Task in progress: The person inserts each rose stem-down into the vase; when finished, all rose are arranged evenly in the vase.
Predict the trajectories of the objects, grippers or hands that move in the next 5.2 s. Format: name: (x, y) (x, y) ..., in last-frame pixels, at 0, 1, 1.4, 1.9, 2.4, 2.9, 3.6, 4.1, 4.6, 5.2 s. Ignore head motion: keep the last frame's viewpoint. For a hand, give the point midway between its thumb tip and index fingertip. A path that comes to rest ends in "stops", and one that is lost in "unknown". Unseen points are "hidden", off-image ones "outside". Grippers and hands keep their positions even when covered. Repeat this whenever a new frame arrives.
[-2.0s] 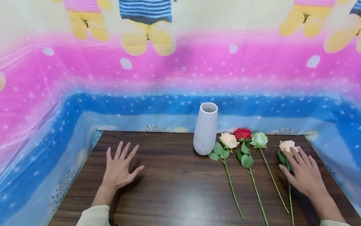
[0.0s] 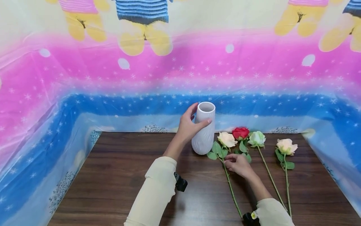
peach rose: (226, 140) (224, 139) (225, 140) (222, 139) (225, 130) (242, 118) (256, 107) (279, 91) (312, 58) (328, 38)
right hand: (218, 158) (218, 158) (215, 156) (217, 157) (216, 150) (222, 137) (225, 125) (237, 107) (251, 77) (258, 58)

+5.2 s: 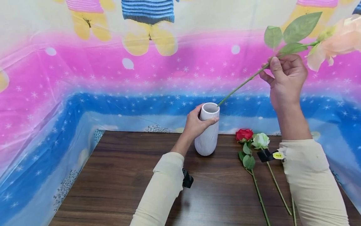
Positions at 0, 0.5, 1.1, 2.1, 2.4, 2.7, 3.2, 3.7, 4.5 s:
peach rose: (338, 40) (311, 40) (272, 61) (241, 79) (240, 79) (237, 90) (228, 98) (230, 105) (230, 106)
right hand: (266, 60) (250, 65) (227, 80) (212, 100) (212, 100) (213, 99) (217, 99) (220, 106) (238, 125)

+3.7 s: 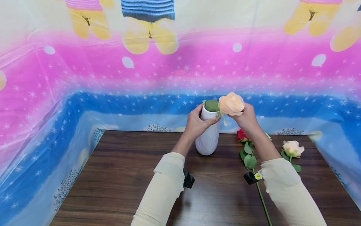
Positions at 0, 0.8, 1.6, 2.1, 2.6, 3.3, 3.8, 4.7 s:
red rose: (241, 135) (241, 135) (241, 135) (247, 136) (245, 138) (240, 137) (251, 118) (264, 104)
right hand: (221, 105) (239, 124) (244, 147) (242, 151) (242, 154) (241, 150) (243, 133) (247, 121)

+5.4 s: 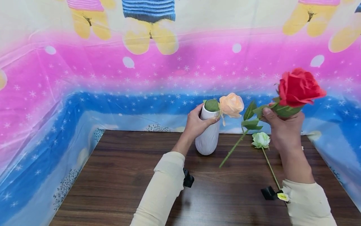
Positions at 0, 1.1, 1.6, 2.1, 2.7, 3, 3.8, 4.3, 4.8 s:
red rose: (299, 89) (357, 67) (354, 59) (350, 51) (307, 53) (283, 59) (257, 64) (240, 68) (233, 77)
right hand: (260, 105) (326, 60) unknown

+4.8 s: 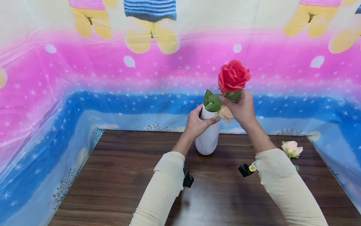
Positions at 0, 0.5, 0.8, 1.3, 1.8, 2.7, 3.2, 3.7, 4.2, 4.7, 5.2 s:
red rose: (234, 77) (224, 83) (223, 83) stops
pale green rose: (261, 140) (261, 140) (261, 140) (261, 140) (261, 140) (261, 140) (261, 140) (263, 139) (262, 140) (259, 135) (267, 118)
right hand: (216, 95) (211, 103) (211, 102) (224, 101) (248, 113) (261, 150) (259, 156) (260, 157) (260, 156) (258, 154) (256, 139)

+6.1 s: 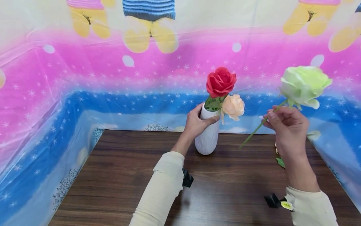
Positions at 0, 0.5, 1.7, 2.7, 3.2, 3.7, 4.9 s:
pale green rose: (303, 85) (335, 69) (226, 72) (213, 79) (216, 81) (215, 89) (217, 91)
right hand: (261, 112) (267, 86) (210, 88) (204, 97) (209, 91) (207, 96) (236, 123)

